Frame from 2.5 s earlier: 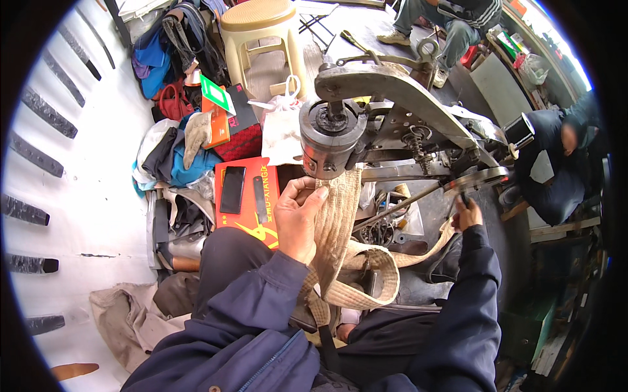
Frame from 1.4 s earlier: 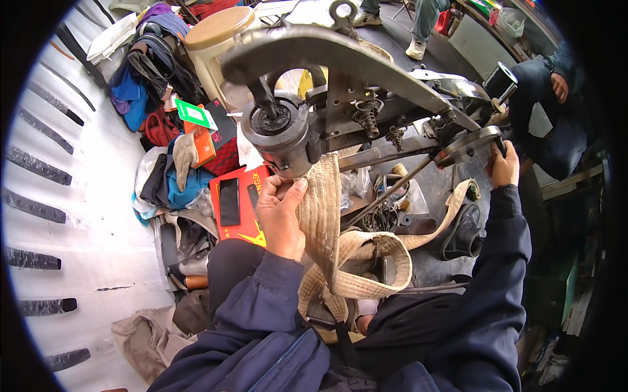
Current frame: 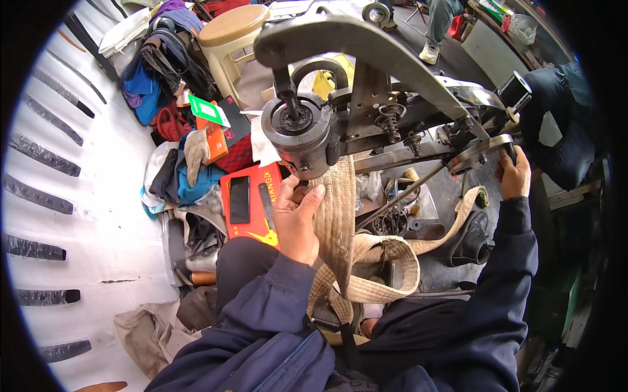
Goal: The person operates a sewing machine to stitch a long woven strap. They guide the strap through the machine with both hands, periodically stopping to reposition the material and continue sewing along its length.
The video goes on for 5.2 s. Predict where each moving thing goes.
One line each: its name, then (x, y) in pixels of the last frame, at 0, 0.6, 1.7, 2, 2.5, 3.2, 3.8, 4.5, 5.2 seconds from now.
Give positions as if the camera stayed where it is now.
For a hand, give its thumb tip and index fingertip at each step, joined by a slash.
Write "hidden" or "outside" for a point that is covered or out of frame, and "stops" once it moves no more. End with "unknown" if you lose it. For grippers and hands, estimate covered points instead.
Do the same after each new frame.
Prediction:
long beige woven strap: (336, 216) (337, 215) (336, 216) (334, 216) (334, 214) (335, 214) (360, 206) (358, 202) (358, 197)
metal sewing machine handwheel with crank: (480, 154) (480, 153) (479, 152) (480, 151) (480, 153) (482, 153) (469, 161) stops
left hand: (321, 190)/(309, 171) (324, 196)/(308, 171) (325, 192)/(312, 164) (325, 191)/(312, 164) (325, 189)/(314, 164) (322, 188)/(319, 174) (340, 196)/(334, 197) (338, 202)/(340, 207) (339, 189)/(336, 186)
right hand: (503, 148)/(504, 157) (496, 151)/(495, 156) (496, 158)/(501, 160) (454, 176)/(454, 174) (466, 173)/(469, 173) (476, 170)/(481, 170) (396, 179)/(380, 182) (354, 185)/(350, 173) (354, 201)/(350, 180)

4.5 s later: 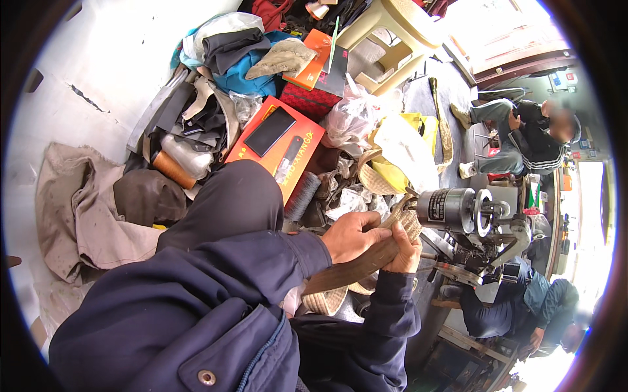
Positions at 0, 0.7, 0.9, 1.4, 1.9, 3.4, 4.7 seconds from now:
long beige woven strap: (392, 240) (393, 236) (399, 230) (405, 229) (401, 226) (372, 239) (375, 236)
left hand: (388, 231)/(378, 231) (392, 222)/(387, 216) (390, 221)/(385, 215) (401, 215)/(390, 215) (397, 217)/(388, 217) (378, 216)/(382, 193) (383, 212)/(387, 191)
right hand: (398, 226)/(399, 215) (386, 235)/(392, 218) (387, 233)/(393, 217) (389, 235)/(397, 221) (384, 234)/(390, 219) (431, 274)/(440, 271) (464, 280)/(466, 281)

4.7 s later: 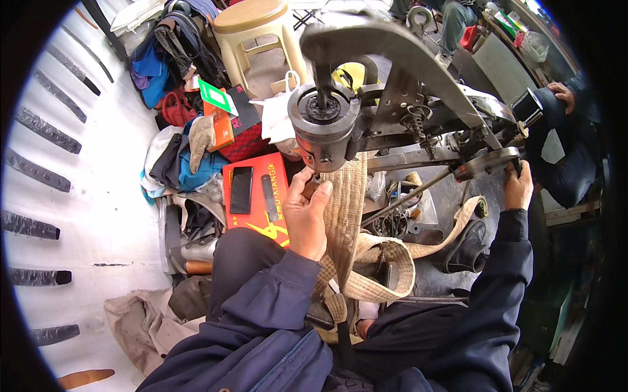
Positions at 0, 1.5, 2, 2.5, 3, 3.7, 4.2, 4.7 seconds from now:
left hand: (329, 185)/(319, 165) (330, 181)/(322, 160) (330, 178)/(323, 158) (330, 177)/(323, 157) (330, 176)/(323, 157) (327, 173)/(325, 156) (329, 186)/(322, 166) (331, 184)/(326, 180)
right hand: (509, 163)/(513, 162) (480, 180)/(483, 181) (500, 170)/(503, 171) (509, 166)/(509, 168) (493, 169)/(491, 170) (508, 164)/(508, 167) (470, 178)/(469, 178) (478, 179)/(479, 184)

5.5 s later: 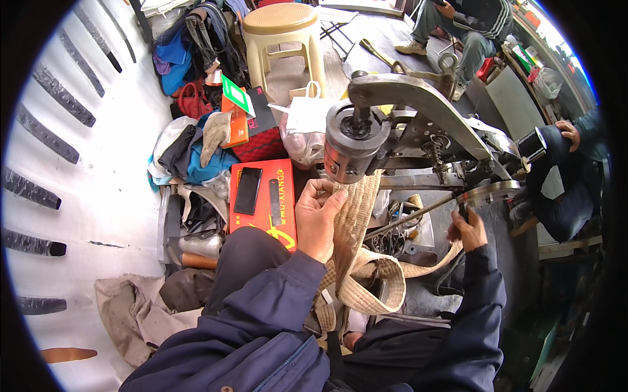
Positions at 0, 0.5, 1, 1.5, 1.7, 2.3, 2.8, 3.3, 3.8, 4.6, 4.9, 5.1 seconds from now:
long beige woven strap: (353, 220) (352, 220) (352, 219) (352, 219) (353, 219) (352, 218) (352, 219) (355, 220) (356, 221) (373, 201) stops
metal sewing machine handwheel with crank: (489, 192) (487, 193) (487, 192) (488, 192) (488, 192) (488, 191) (488, 192) (488, 192) (490, 192) (506, 189) (501, 190) (500, 190)
left hand: (343, 191)/(334, 187) (344, 189)/(336, 177) (344, 188)/(337, 175) (345, 187)/(338, 172) (345, 186)/(338, 171) (345, 184)/(338, 170) (345, 183)/(338, 171) (346, 197)/(335, 186) (348, 197)/(341, 189) (362, 194)/(359, 189) (362, 192)/(357, 185) (361, 192)/(355, 185)
right hand: (462, 211)/(461, 215) (469, 212)/(469, 213) (493, 202)/(494, 206) (508, 197)/(508, 199) (483, 206)/(483, 209) (493, 203)/(493, 206) (508, 196)/(507, 200) (462, 208)/(462, 211) (484, 206)/(484, 210) (490, 206)/(492, 207) (470, 207)/(473, 208) (469, 206)/(470, 209)

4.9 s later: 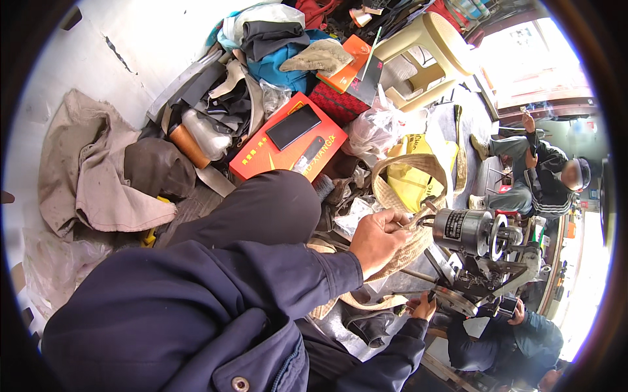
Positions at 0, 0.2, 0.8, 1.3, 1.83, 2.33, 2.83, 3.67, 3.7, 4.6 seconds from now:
long beige woven strap: (410, 249) (409, 245) (395, 250) (388, 251) (389, 245) (388, 239) (388, 247) (387, 249) stops
metal sewing machine handwheel with crank: (454, 301) (454, 301) (450, 300) (453, 298) (445, 291) (446, 291) (454, 297) (449, 296) stops
left hand: (410, 237)/(409, 227) (407, 234)/(407, 225) (403, 230)/(405, 215) (400, 227)/(405, 209) (400, 228)/(404, 206) (399, 224)/(403, 200) (401, 226)/(402, 205) (397, 234)/(402, 208) (398, 234)/(403, 209) (402, 238)/(407, 210)
right hand: (426, 292)/(426, 293) (428, 291)/(424, 292) (456, 310)/(453, 312) (441, 297)/(438, 296) (422, 290)/(419, 291) (457, 306)/(452, 310) (444, 296)/(442, 295) (453, 305)/(451, 305) (454, 307)/(453, 307) (430, 296)/(428, 297)

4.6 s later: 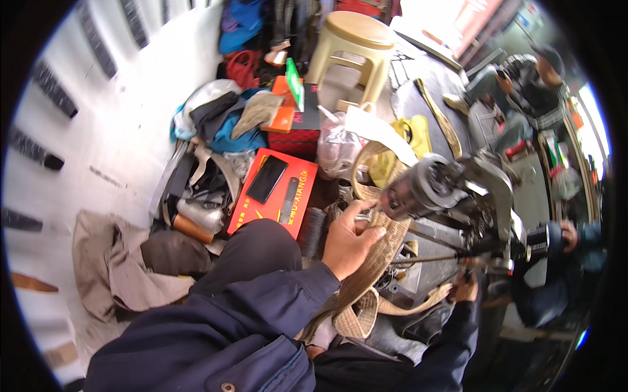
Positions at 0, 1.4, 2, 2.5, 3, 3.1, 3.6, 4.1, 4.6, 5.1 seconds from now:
long beige woven strap: (380, 250) (398, 237) (397, 239) (395, 240) (396, 238) (393, 236) (379, 239) (377, 243) (388, 252) (391, 252)
metal sewing machine handwheel with crank: (485, 264) (496, 265) (498, 265) (490, 266) (496, 265) (493, 267) stops
left hand: (383, 232)/(378, 205) (385, 229)/(385, 203) (387, 228)/(384, 203) (386, 228)/(383, 203) (382, 227)/(377, 201) (381, 227)/(373, 197) (404, 258)/(383, 180) (391, 212)/(408, 199) (389, 233)/(377, 240) (388, 235)/(379, 243)
right hand: (469, 272)/(467, 274) (472, 273)/(470, 277) (495, 275)/(493, 277) (502, 269)/(500, 272) (468, 273)/(470, 273) (462, 271)/(465, 270) (453, 270)/(453, 273) (454, 270)/(453, 272) (461, 270)/(463, 271) (484, 268)/(479, 271)

